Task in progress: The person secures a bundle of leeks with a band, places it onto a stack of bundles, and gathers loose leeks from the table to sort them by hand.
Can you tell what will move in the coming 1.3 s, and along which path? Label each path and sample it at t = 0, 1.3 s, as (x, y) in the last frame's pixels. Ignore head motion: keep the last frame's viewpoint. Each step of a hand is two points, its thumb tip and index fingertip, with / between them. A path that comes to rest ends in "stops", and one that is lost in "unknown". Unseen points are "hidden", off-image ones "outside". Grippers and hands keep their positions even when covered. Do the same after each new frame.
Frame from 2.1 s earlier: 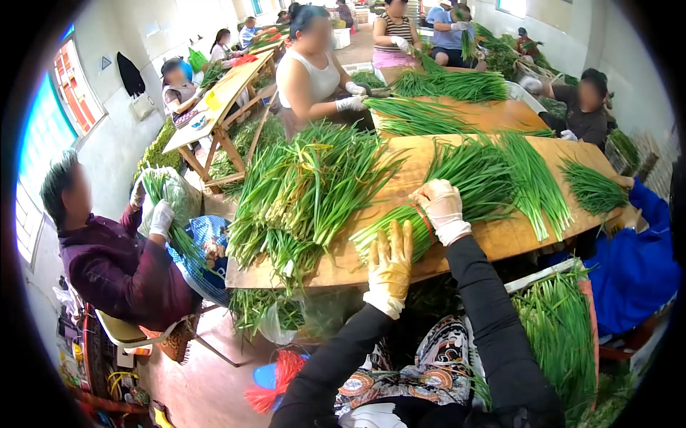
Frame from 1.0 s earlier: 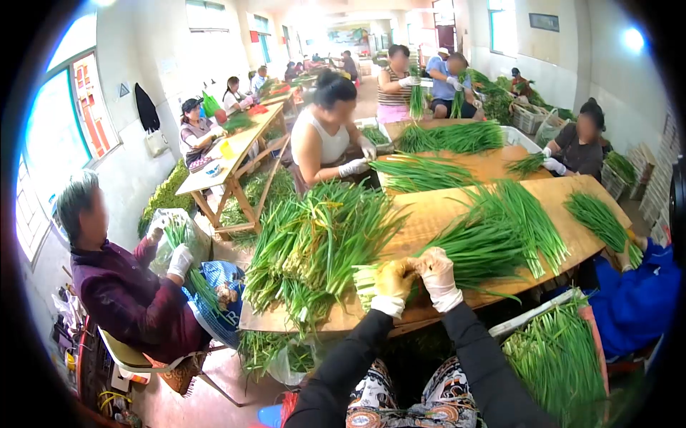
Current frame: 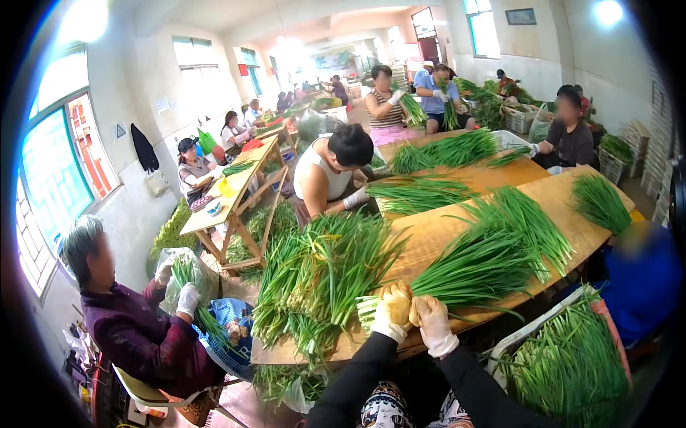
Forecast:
left hand: (412, 302)/(405, 284) (408, 326)/(391, 278)
right hand: (413, 294)/(416, 308) (428, 315)/(434, 313)

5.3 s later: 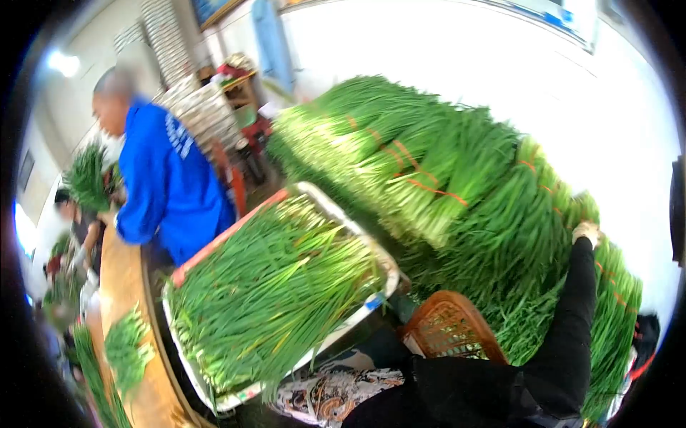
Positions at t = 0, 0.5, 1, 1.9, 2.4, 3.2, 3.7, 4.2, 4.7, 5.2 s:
right hand: (572, 224)/(580, 213) (268, 299)/(246, 286) (185, 415)/(182, 413) outside outside outside outside outside outside outside

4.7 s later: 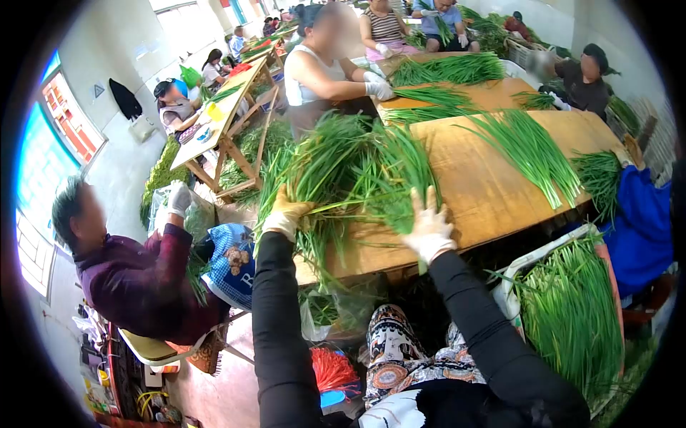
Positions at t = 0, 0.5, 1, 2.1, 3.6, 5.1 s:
bunch of loose leeks: (405, 184) (461, 175) (466, 168) (466, 198) (462, 190) (520, 109)
left hand: (313, 199)/(300, 192) (365, 217)/(340, 184) (405, 177)/(404, 169) (446, 251)/(440, 235) (368, 226)/(364, 202) (459, 336)/(474, 314)
right hand: (390, 241)/(410, 194) (476, 223)/(493, 184) (476, 223)/(497, 186) (495, 245)/(492, 220) (513, 234)/(514, 197) (574, 185)/(575, 132)

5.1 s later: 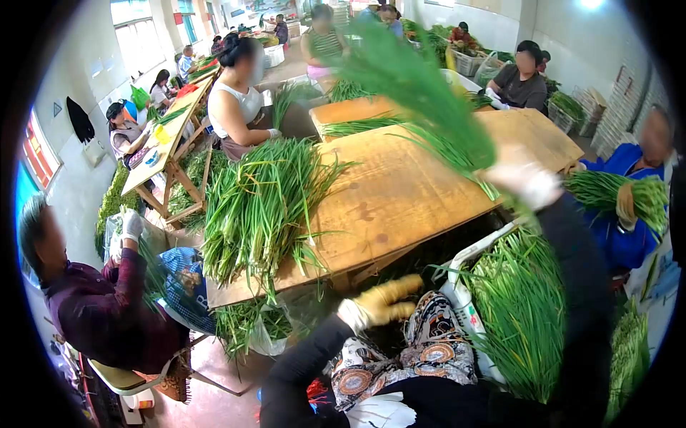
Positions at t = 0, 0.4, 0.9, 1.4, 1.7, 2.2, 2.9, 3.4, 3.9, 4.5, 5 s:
bunch of loose leeks: (439, 107) (391, 201) (385, 181) (394, 190) (393, 192) (391, 193) (434, 98) (405, 127) (392, 132) (443, 150) (535, 319)
left hand: (410, 329)/(422, 306) (348, 217)/(340, 212) (431, 238)/(416, 205) (441, 261)/(441, 233) (438, 258)/(439, 231) (370, 205)/(372, 206) (448, 115)/(438, 99) (425, 101)/(419, 91) (391, 98)/(393, 85) (434, 197)/(403, 122) (419, 325)/(418, 308)
right hand: (500, 168)/(497, 120) (432, 204)/(434, 199) (401, 200)/(403, 181) (488, 80)/(474, 83) (493, 233)/(468, 236) (420, 167)/(417, 183) (425, 151)/(424, 113) (387, 109)/(383, 96) (365, 112)/(364, 102) (431, 115)/(420, 105) (611, 298)/(597, 316)

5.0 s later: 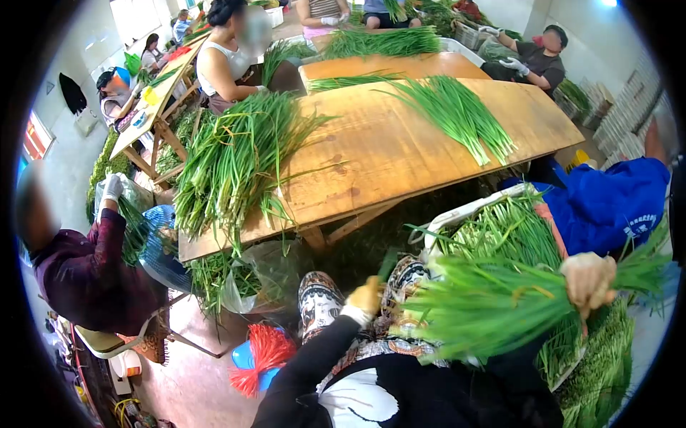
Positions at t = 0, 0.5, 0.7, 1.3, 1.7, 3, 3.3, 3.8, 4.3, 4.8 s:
bunch of loose leeks: (514, 300) (500, 309) (498, 298) (512, 250) (495, 238) (439, 200) (442, 198) (433, 167) (457, 179) (465, 206)
left hand: (391, 291)/(392, 273) (412, 288)/(427, 285) (405, 288)/(402, 303) (364, 278)/(358, 250) (383, 257)/(385, 251) (381, 281)/(398, 267) (351, 278)/(365, 280) (428, 248)/(408, 217) (376, 269)/(376, 260) (379, 246)/(382, 233)
right hand: (608, 291)/(589, 309) (609, 275)/(592, 291) (599, 257)/(583, 270) (620, 205)/(609, 216) (571, 156)/(568, 176) (491, 147)/(487, 151) (498, 145)/(492, 149) (492, 124)/(486, 127) (521, 118)/(508, 116) (538, 141)/(525, 138)

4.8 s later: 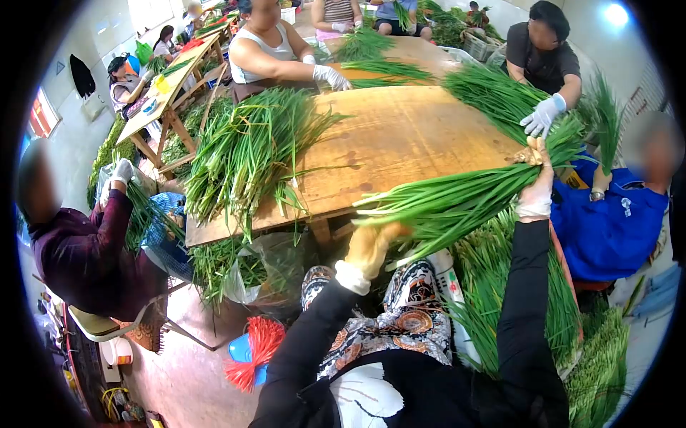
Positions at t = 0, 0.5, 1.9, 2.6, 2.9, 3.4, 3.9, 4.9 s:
bunch of loose leeks: (472, 201) (488, 198) (303, 199) (290, 241) (293, 245) (260, 262) (235, 273) (254, 278)
left hand: (393, 233)/(395, 222) (395, 263)/(388, 191) (249, 154)/(262, 160) (204, 215)/(208, 223) (221, 208)/(223, 215) (183, 233)/(184, 246) (164, 242)/(162, 244) (167, 234)/(166, 253)
right hand: (541, 143)/(529, 140) (530, 127)/(522, 133) (404, 275)/(394, 271) (380, 255)/(379, 232) (402, 252)/(400, 249) (430, 254)/(414, 265) (406, 262)/(400, 236) (360, 257)/(347, 189)

